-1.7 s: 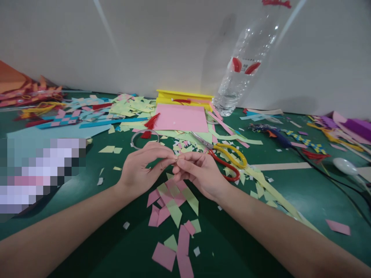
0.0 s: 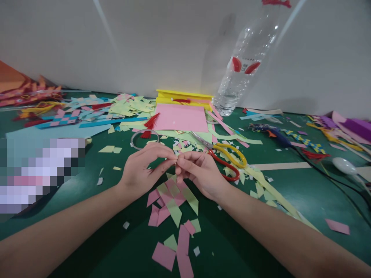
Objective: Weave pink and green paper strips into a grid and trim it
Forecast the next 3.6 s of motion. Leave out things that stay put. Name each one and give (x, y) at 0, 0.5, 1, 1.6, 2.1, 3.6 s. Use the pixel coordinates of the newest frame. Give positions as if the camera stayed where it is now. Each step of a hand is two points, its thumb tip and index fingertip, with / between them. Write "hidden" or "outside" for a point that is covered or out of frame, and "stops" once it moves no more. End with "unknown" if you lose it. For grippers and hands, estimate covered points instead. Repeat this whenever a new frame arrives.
left hand: (172, 158)/(176, 161) (174, 160)/(177, 163) (173, 159)/(177, 162) (171, 157)/(174, 160) (171, 158)/(175, 162) (166, 150)/(169, 152)
right hand: (180, 159)/(177, 164) (179, 159)/(177, 166) (179, 159)/(177, 166) (179, 160)/(176, 163) (179, 163)/(176, 166) (180, 159)/(176, 156)

